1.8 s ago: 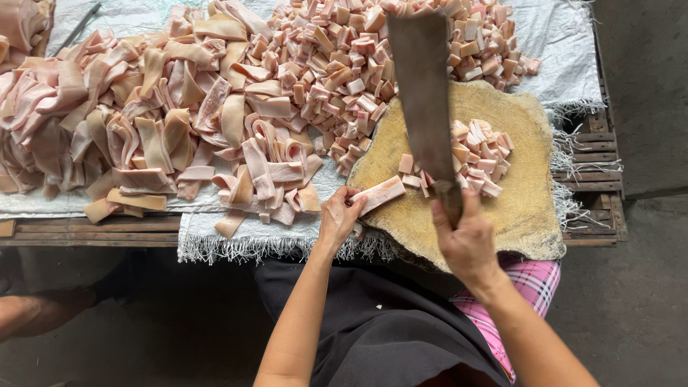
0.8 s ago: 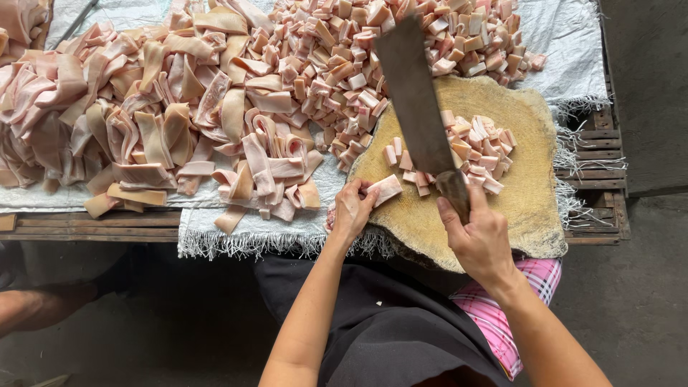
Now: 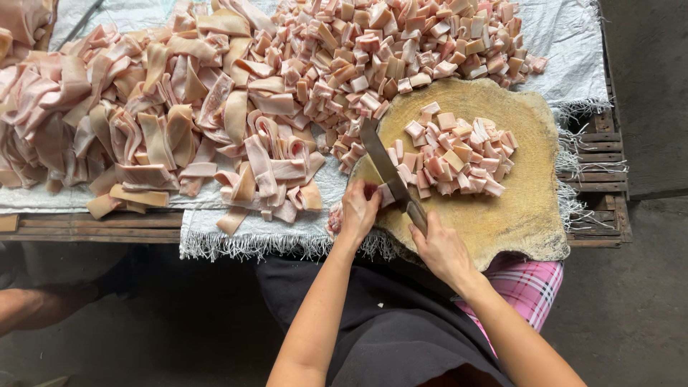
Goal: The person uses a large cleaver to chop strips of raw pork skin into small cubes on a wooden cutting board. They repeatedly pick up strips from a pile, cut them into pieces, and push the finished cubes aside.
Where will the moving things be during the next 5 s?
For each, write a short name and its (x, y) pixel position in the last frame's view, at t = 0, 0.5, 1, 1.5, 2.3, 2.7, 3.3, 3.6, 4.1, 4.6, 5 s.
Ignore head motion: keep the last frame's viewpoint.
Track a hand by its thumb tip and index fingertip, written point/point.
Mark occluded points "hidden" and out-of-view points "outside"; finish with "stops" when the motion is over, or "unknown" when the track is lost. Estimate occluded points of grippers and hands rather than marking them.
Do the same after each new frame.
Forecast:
large cleaver: (391, 178) (400, 147) (424, 156) (482, 143) (444, 170) (432, 167) (431, 120) (401, 167) (464, 107) (446, 118) (401, 170)
pork skin strip: hidden hidden hidden hidden (331, 137) (391, 194) (369, 195) (367, 197) (364, 192) (373, 194) (366, 196)
small heap of pork skin cubes: (459, 153) (459, 153) (474, 152) (422, 140) (469, 153) stops
left hand: (379, 190)/(373, 189) (367, 185)/(363, 175) (387, 193)/(381, 185) (394, 162)/(399, 141) (319, 139)/(324, 146) (375, 185)/(375, 184) (343, 202)/(341, 200) (345, 202)/(343, 200) (349, 201)/(350, 195) (346, 202)/(345, 197) (341, 201)/(342, 196)
right hand: (409, 222)/(425, 217) (418, 221)/(432, 213) (445, 191)/(441, 197) (484, 196)/(482, 206) (460, 215)/(473, 218) (450, 213)/(464, 212) (442, 211)/(452, 208) (427, 214)/(435, 219) (464, 217)/(477, 205) (458, 217)/(470, 203) (425, 217)/(437, 216)

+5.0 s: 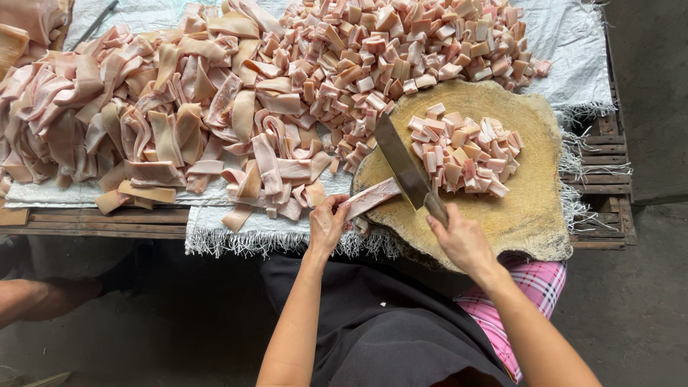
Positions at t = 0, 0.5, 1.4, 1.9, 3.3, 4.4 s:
large cleaver: (407, 172) (400, 175) (435, 128) (425, 139) (508, 151) (493, 92)
pork skin strip: (372, 198) (376, 197) (391, 186) (387, 187) hidden hidden
small heap of pork skin cubes: (464, 153) (464, 153) (464, 153) (464, 153) (479, 118) hidden
large pile of pork skin cubes: (392, 58) (392, 58) (392, 58) (392, 58) (392, 58) (410, 24)
left hand: (348, 203)/(348, 198) (357, 198)/(356, 192) (376, 188)/(376, 183) (372, 184)/(374, 180) (471, 177)/(482, 143) (351, 80)/(364, 51)
right hand: (430, 219)/(443, 217) (421, 225)/(438, 218) (450, 214)/(458, 212) (445, 218)/(455, 211) (488, 197)/(502, 207) (498, 152)/(509, 152)

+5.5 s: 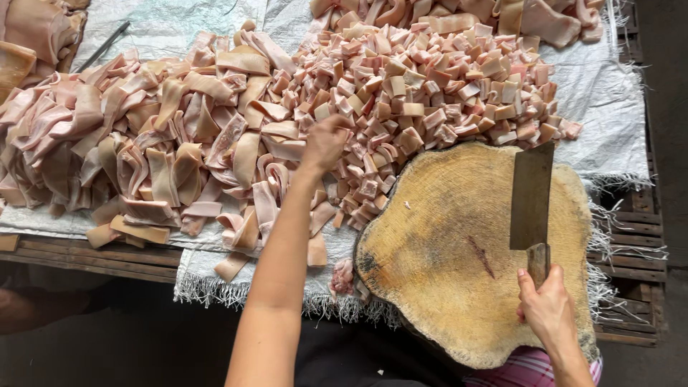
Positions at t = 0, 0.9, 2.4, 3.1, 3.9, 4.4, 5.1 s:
large cleaver: (532, 213) (539, 211) (521, 206) (541, 245) (536, 228) (533, 217) (528, 212)
handful of pork skin strips: (282, 145) (299, 178) (246, 160) (290, 246) (290, 246) (290, 246) hidden
bunch of pork skin strips: (253, 62) (253, 62) (253, 62) (241, 80) (200, 88) (251, 140) (282, 215)
left hand: (343, 133)/(351, 129) (299, 171)/(291, 152) (257, 160)/(244, 137) (246, 103)/(237, 83) (227, 85)/(202, 71) (268, 135)/(257, 127) (310, 217)/(294, 197)
right hand: (521, 272)/(537, 277) (527, 271)/(551, 279) (512, 265)/(538, 267) (533, 284)/(558, 285) unknown

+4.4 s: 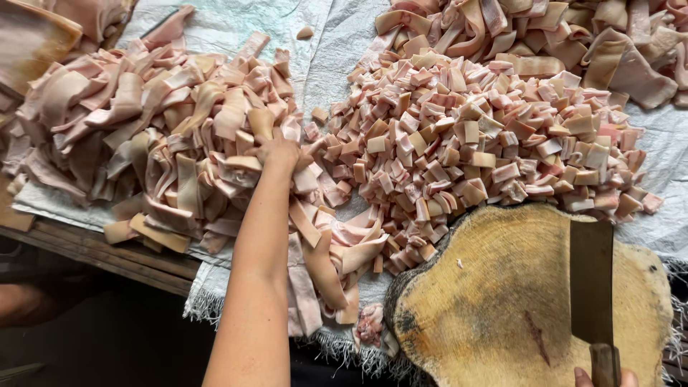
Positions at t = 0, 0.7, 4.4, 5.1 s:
large pile of pork skin cubes: (473, 142) (473, 142) (466, 149) (459, 149)
bunch of pork skin strips: (282, 151) (308, 256) (287, 259) (287, 259)
left hand: (305, 155)/(293, 144) (348, 269)/(332, 243) (479, 161)/(476, 127) (388, 139)/(373, 141)
right hand: (575, 357)/(601, 366) (581, 370)/(610, 373) (566, 349)/(590, 350) (572, 355)/(599, 358)

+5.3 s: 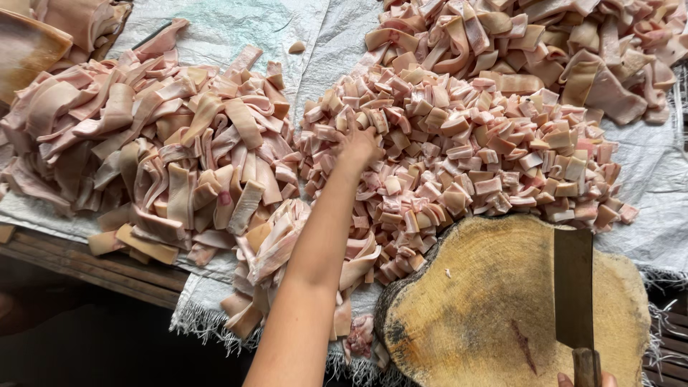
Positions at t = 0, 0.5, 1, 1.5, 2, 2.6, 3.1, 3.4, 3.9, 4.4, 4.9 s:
large cleaver: (575, 303) (576, 298) (569, 299) (571, 300) (573, 307) (595, 298) (589, 307) (569, 336) (538, 349) (537, 347) (512, 323)
pork skin strip: hidden hidden hidden hidden hidden hidden hidden hidden (300, 265) (448, 333) (406, 318)
large pile of pork skin cubes: (451, 151) (455, 148) (443, 147) (449, 151) (439, 149) (469, 147) (465, 187) stops
bunch of pork skin strips: (274, 245) (274, 245) (274, 245) (274, 245) (274, 245) (274, 245) (301, 270) (298, 257) (304, 292) (298, 274) (298, 274)
left hand: (377, 138)/(374, 132) (444, 190)/(451, 178) (388, 150)/(390, 123) (309, 144)/(278, 142) (376, 125)/(338, 106) (439, 210)/(436, 188) (285, 205)/(288, 194) (286, 259)/(274, 234) (315, 282)/(322, 274) (421, 339)/(420, 320) (374, 321)/(368, 305)
right hand: (562, 359)/(588, 360) (560, 360)/(585, 363) (557, 363)/(582, 360) (555, 366)/(577, 370) (558, 360)/(580, 362) (583, 357)/(598, 378) (577, 377)/(591, 386) outside outside outside outside

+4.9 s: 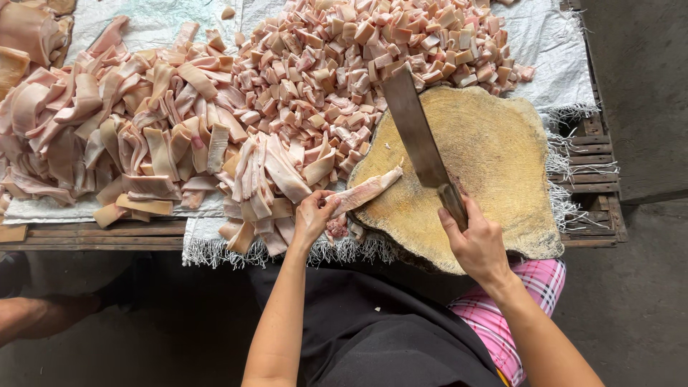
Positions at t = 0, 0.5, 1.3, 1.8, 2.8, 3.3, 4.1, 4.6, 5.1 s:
large cleaver: (421, 145) (400, 166) (428, 117) (421, 144) (407, 171) (400, 177) (395, 172) (425, 147) (397, 185)
pork skin strip: (363, 192) (362, 196) (377, 189) (372, 192) (381, 187) (386, 190) (382, 188) (391, 188) (388, 192)
left hand: (338, 199)/(333, 194) (341, 201)/(338, 196) (357, 196)/(352, 192) (359, 193)/(354, 189) (373, 188)/(368, 185) (380, 184)/(376, 182) (382, 186)/(379, 179) (371, 184)/(368, 178) (387, 189)/(381, 188)
right hand: (443, 213)/(454, 207) (428, 211)/(440, 211) (447, 202)/(458, 202) (443, 206)/(454, 205) (427, 221)/(440, 222) (421, 224)/(434, 224) (419, 221)/(432, 219) (443, 207)/(453, 205) (426, 232)/(442, 228)

